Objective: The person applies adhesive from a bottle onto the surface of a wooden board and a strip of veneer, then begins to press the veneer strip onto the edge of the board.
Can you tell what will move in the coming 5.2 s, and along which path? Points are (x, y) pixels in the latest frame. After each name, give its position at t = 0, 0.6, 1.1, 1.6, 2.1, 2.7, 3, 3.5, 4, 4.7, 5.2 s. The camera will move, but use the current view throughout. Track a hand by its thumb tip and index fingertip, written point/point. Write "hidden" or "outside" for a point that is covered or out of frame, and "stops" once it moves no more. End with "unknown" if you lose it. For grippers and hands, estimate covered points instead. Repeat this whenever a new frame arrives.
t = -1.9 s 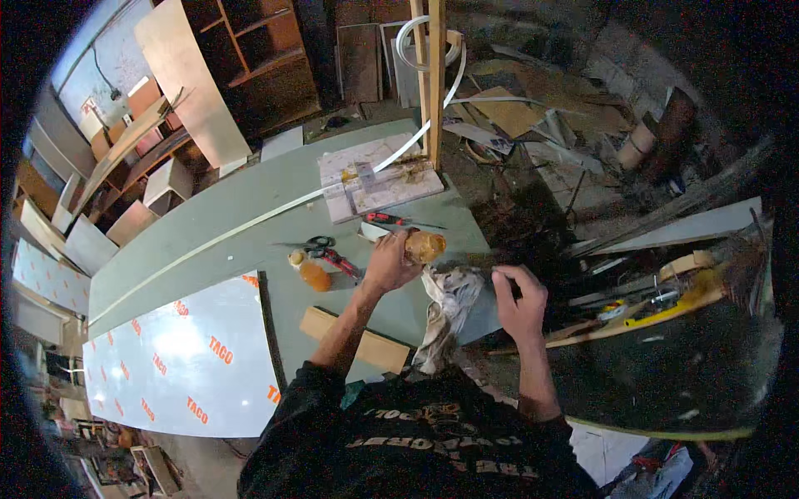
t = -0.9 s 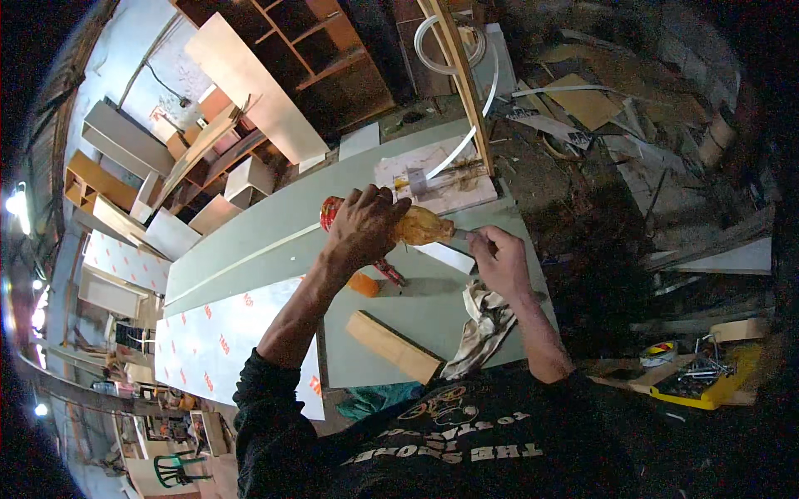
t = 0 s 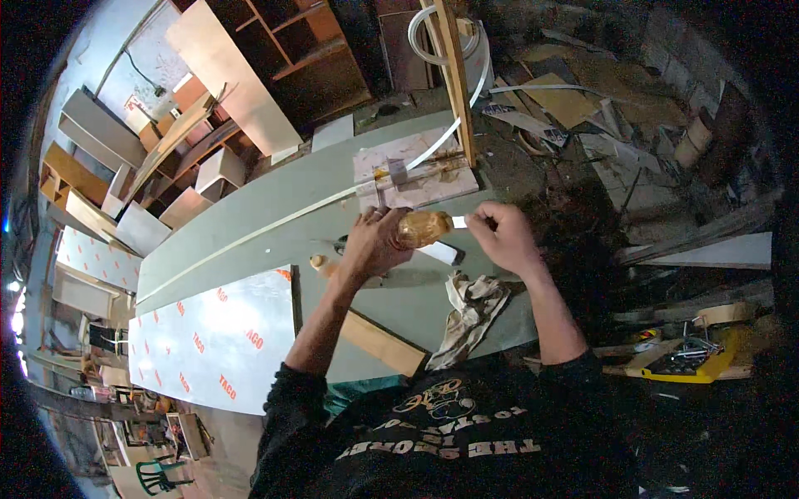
plastic glue bottle with red label: (406, 231) (386, 294) (270, 443) outside outside outside (163, 485) (121, 416) (104, 347) (121, 316) (128, 311)
small flat metal spreader blade: (461, 222) (428, 260) (270, 420) outside (210, 480) (162, 424) (143, 410) (127, 374) (132, 366) (132, 410) (132, 405)
left hand: (406, 250)/(405, 212) (423, 307)/(398, 277) (319, 423)/(292, 407) outside/(259, 498) (230, 489)/(223, 488) outside (172, 483)/(173, 486) (133, 415)/(130, 416) (119, 346)/(115, 337) (133, 311)/(132, 304) (140, 311)/(140, 303)
right hand: (469, 220)/(479, 229) (439, 249)/(453, 256) (275, 415)/(275, 410) (233, 493)/(228, 495) (205, 474)/(210, 475) (162, 420)/(164, 423) (143, 408)/(145, 412) (128, 374)/(129, 377) (132, 368)/(133, 370) (131, 413)/(131, 410) (131, 409)/(131, 407)

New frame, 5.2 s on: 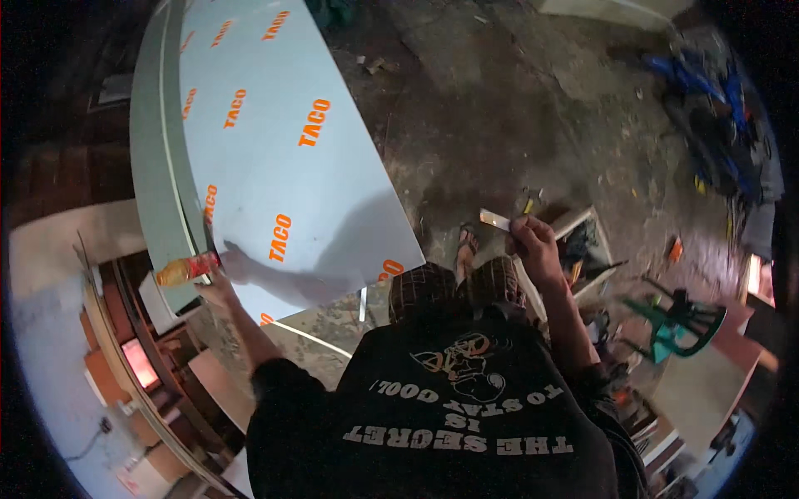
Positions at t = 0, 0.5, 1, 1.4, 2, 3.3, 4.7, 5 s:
small flat metal spreader blade: (496, 221) (452, 270) (427, 262) (423, 262) (423, 263) (419, 252) (381, 187) (376, 176)
left hand: (210, 260)/(199, 267) (406, 268)/(402, 238) (402, 269)/(397, 242) (401, 269)/(395, 246) (401, 269)/(393, 250) stops
right hand: (517, 222)/(511, 234) (469, 274)/(463, 279) (446, 267)/(441, 269) (441, 267)/(436, 267) (442, 267)/(438, 270) (430, 259)/(429, 254) (383, 189)/(381, 186) (374, 180)/(375, 180)

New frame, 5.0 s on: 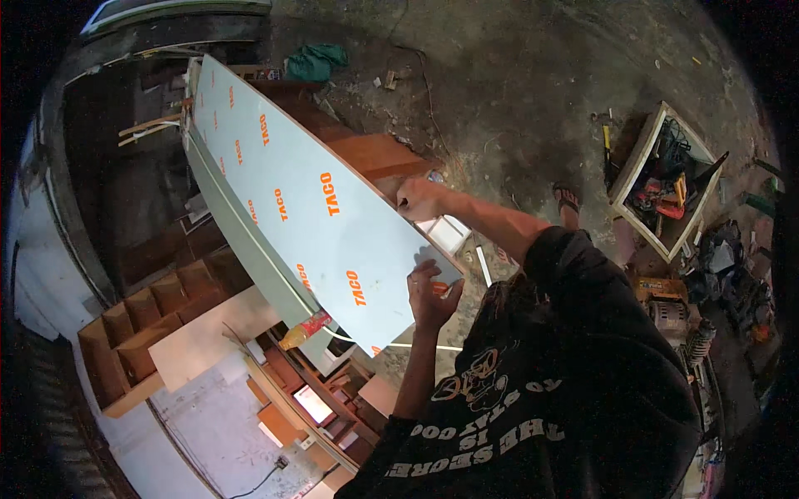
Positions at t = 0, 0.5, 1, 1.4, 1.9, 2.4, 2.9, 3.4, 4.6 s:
small flat metal spreader blade: (402, 206) (400, 194) (448, 247) (462, 268) (468, 257) (466, 265) (463, 267) (457, 282) (465, 271)
left hand: (459, 282)/(438, 270) (461, 282)/(438, 270) (454, 282)/(436, 266) (439, 276)/(427, 260) (429, 282)/(421, 268) (420, 295)/(412, 281) stops
right hand: (400, 211)/(404, 208) (401, 175)/(401, 171) (466, 238)/(464, 244) (480, 275)/(481, 276) (471, 274)/(473, 278) (473, 268)/(476, 273) (463, 276)/(468, 275) (465, 292)/(469, 291) (476, 278)/(479, 274)

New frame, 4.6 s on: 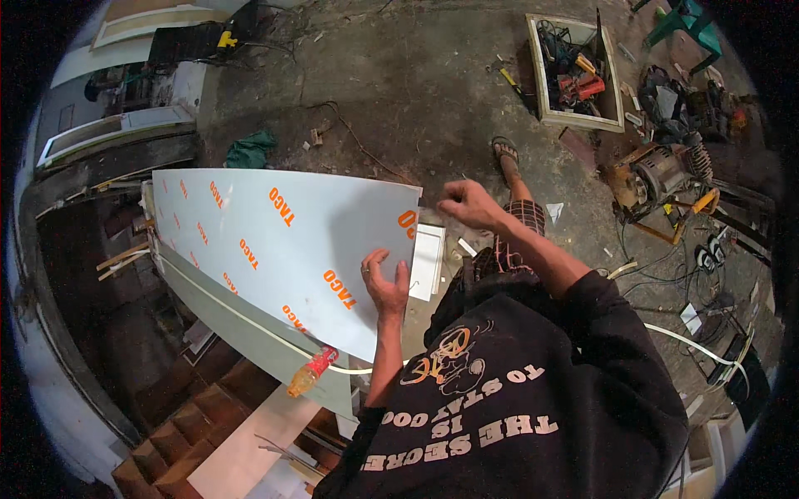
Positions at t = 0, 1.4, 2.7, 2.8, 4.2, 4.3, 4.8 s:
small flat metal spreader blade: (431, 206) (523, 100) (540, 117) (538, 113) (541, 91) (538, 88) (517, 84)
left hand: (401, 263)/(386, 253) (413, 217)/(363, 207) (391, 203)/(348, 211) (396, 205)/(351, 212) (435, 197)/(382, 197) (454, 206)/(401, 198) (393, 295)/(367, 301)
right hand: (443, 204)/(446, 204) (534, 99)/(537, 108) (551, 116)/(557, 123) (550, 115)/(555, 122) (543, 92)/(547, 100) (543, 89)/(546, 97) (536, 75)/(538, 82)

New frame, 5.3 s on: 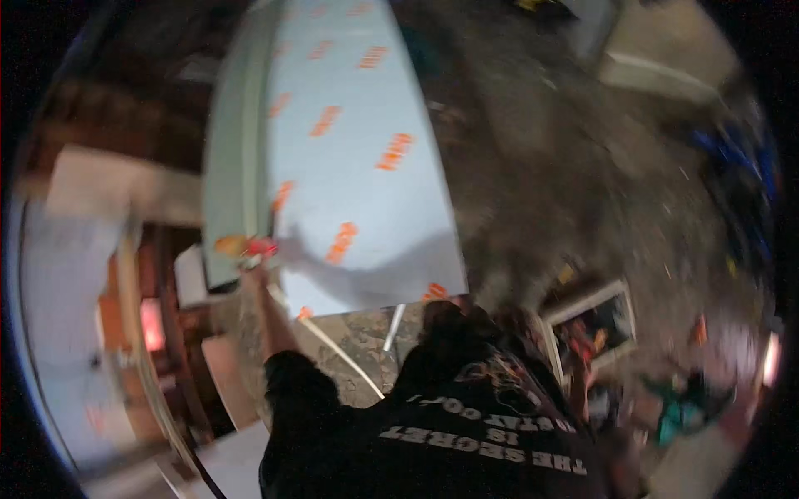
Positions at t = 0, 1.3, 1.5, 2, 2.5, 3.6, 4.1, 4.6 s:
plastic glue bottle with red label: (246, 247) (483, 104) (503, 82) outside outside outside stops
small flat metal spreader blade: hidden (644, 174) (640, 214) (638, 170) (643, 100) hidden (623, 60) (620, 59)
left hand: (254, 247)/(242, 253) (483, 120)/(446, 117) (502, 96)/(484, 97) outside (549, 1)/(544, 3) outside (607, 5)/(607, 1) outside
right hand: (586, 348)/(580, 348) (648, 182)/(646, 188) (643, 221)/(644, 225) (642, 172)/(639, 175) (644, 102)/(644, 106) (634, 64)/(630, 66) (632, 63)/(629, 66) (625, 59)/(622, 61)

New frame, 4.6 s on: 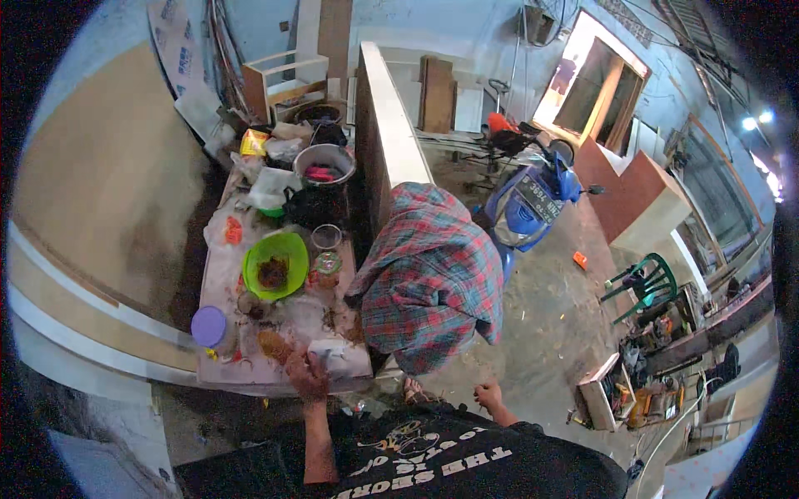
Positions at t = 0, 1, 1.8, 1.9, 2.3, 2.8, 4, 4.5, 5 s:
small flat metal spreader blade: (480, 395) (475, 401) (452, 378) (449, 379) (439, 392) (353, 368) hidden hidden hidden
crumpled white plastic bag: (332, 356) (264, 328) (278, 329) (275, 331) (266, 335) (257, 345) (257, 345) hidden hidden
left hand: (313, 353)/(305, 349) (255, 327)/(248, 320) (278, 323)/(272, 320) (277, 325)/(273, 320) (277, 331)/(259, 322) (286, 374)/(245, 371) outside outside outside
right hand: (476, 386)/(475, 390) (478, 383)/(477, 386) (457, 378)/(460, 382) (458, 381)/(461, 385) (436, 385)/(438, 386) (358, 368)/(355, 367) (386, 436)/(382, 436) outside outside

